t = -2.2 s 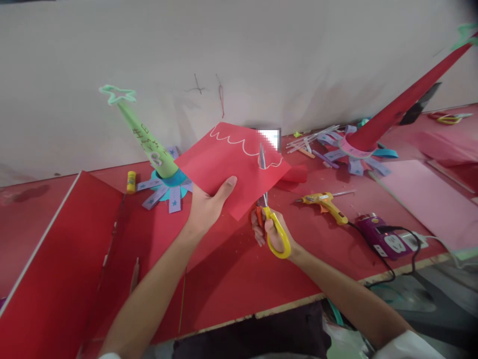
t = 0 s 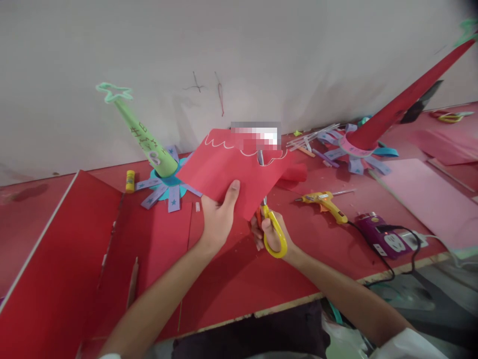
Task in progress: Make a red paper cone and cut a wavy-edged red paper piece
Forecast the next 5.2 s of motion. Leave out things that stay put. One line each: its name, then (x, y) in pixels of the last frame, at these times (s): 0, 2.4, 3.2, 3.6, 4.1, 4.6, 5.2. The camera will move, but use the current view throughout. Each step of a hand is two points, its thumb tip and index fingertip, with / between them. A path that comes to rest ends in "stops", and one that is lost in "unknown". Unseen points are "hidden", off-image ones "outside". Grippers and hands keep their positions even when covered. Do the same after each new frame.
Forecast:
red paper with white wavy line: (233, 170) hidden (186, 143) (190, 141) (200, 157) (205, 160) (206, 170)
yellow and orange handled scissors: (265, 207) (250, 250) (255, 214) stops
right hand: (264, 220)/(257, 225) (266, 259)/(267, 268) (270, 214)/(262, 239) (270, 215)/(260, 241) (262, 226)/(246, 236) (258, 229)/(243, 233) (258, 228)/(246, 232)

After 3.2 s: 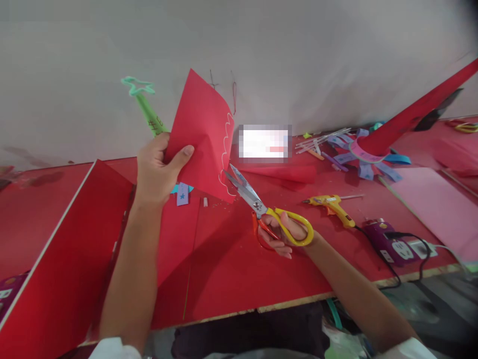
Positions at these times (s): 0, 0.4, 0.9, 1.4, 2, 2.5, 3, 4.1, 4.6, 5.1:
red paper with white wavy line: (203, 138) (206, 136) (215, 152) (219, 155) (220, 165) (220, 164) (221, 164) (221, 162) (225, 157) (232, 152)
left hand: (194, 144)/(183, 146) (198, 146)/(188, 146) (208, 149)/(199, 144) (210, 155)/(202, 127) (213, 156)/(207, 130) (214, 156)/(208, 130) (214, 157)/(209, 131) (215, 156)/(208, 129) (217, 152)/(209, 126) (224, 155)/(208, 126)
right hand: (279, 212)/(269, 236) (279, 213)/(267, 238) (271, 223)/(253, 232) (267, 225)/(250, 230) (268, 225)/(253, 228) (267, 228)/(249, 229) (266, 226)/(250, 228) (268, 225)/(257, 228) (270, 221)/(258, 226) (274, 216)/(260, 223)

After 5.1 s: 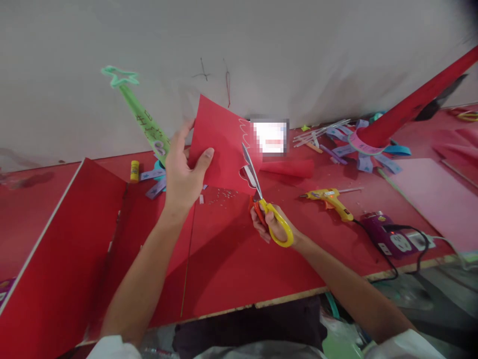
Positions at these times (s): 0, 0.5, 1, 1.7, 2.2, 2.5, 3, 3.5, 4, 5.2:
red paper with white wavy line: (224, 147) (230, 145) (231, 143) (234, 150) (222, 153) (213, 156) (217, 152) (214, 161) (211, 159) (225, 163)
yellow and orange handled scissors: (262, 201) (265, 200) (266, 200) (269, 200) (262, 208) (261, 210) (263, 206) (260, 211) (260, 210) (267, 211)
left hand: (215, 150)/(198, 119) (222, 152)/(208, 142) (226, 154)/(211, 148) (237, 165)/(223, 155) unknown
right hand: (270, 213)/(256, 220) (273, 213)/(257, 220) (274, 213)/(258, 220) (274, 214)/(263, 220) (265, 226)/(258, 225) (264, 225)/(254, 225) (266, 222)/(257, 223) (264, 225)/(253, 225) (267, 229)/(249, 227) (272, 225)/(251, 225)

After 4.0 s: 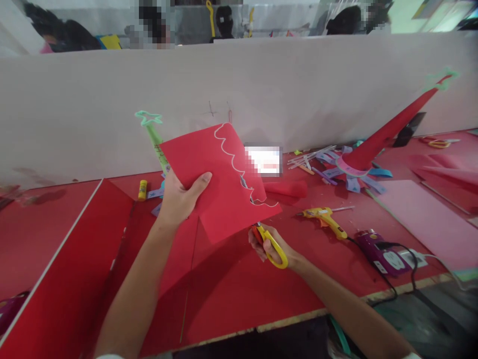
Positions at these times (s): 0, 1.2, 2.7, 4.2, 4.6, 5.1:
red paper with white wavy line: (219, 182) (230, 185) hidden (249, 183) (251, 185) (247, 182)
yellow and orange handled scissors: (260, 226) (267, 228) (275, 223) stops
left hand: (214, 174)/(202, 159) (228, 180)/(212, 161) unknown
right hand: (266, 244)/(250, 244) (271, 240)/(252, 241) (275, 230)/(261, 236) (278, 234)/(257, 238) stops

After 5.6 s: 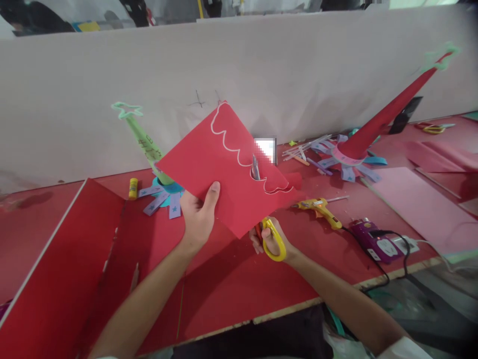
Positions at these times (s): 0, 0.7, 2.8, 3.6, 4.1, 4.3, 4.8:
red paper with white wavy line: (224, 170) (224, 165) (209, 168) (210, 172) (211, 171) (212, 169) (222, 165)
yellow and orange handled scissors: (265, 217) (265, 215) (248, 222) (249, 222) (250, 220) (251, 219) (255, 217)
left hand: (217, 183)/(218, 181) (215, 173)/(210, 176) (190, 170)/(184, 164) (194, 171)/(189, 160) (195, 169)/(191, 160) (196, 169)/(191, 160) (201, 168)/(196, 163)
right hand: (267, 232)/(255, 235) (265, 231)/(256, 230) (252, 236)/(242, 236) (251, 237)/(248, 238) (253, 235)/(250, 237) (253, 234)/(250, 236) (256, 228)/(251, 233)

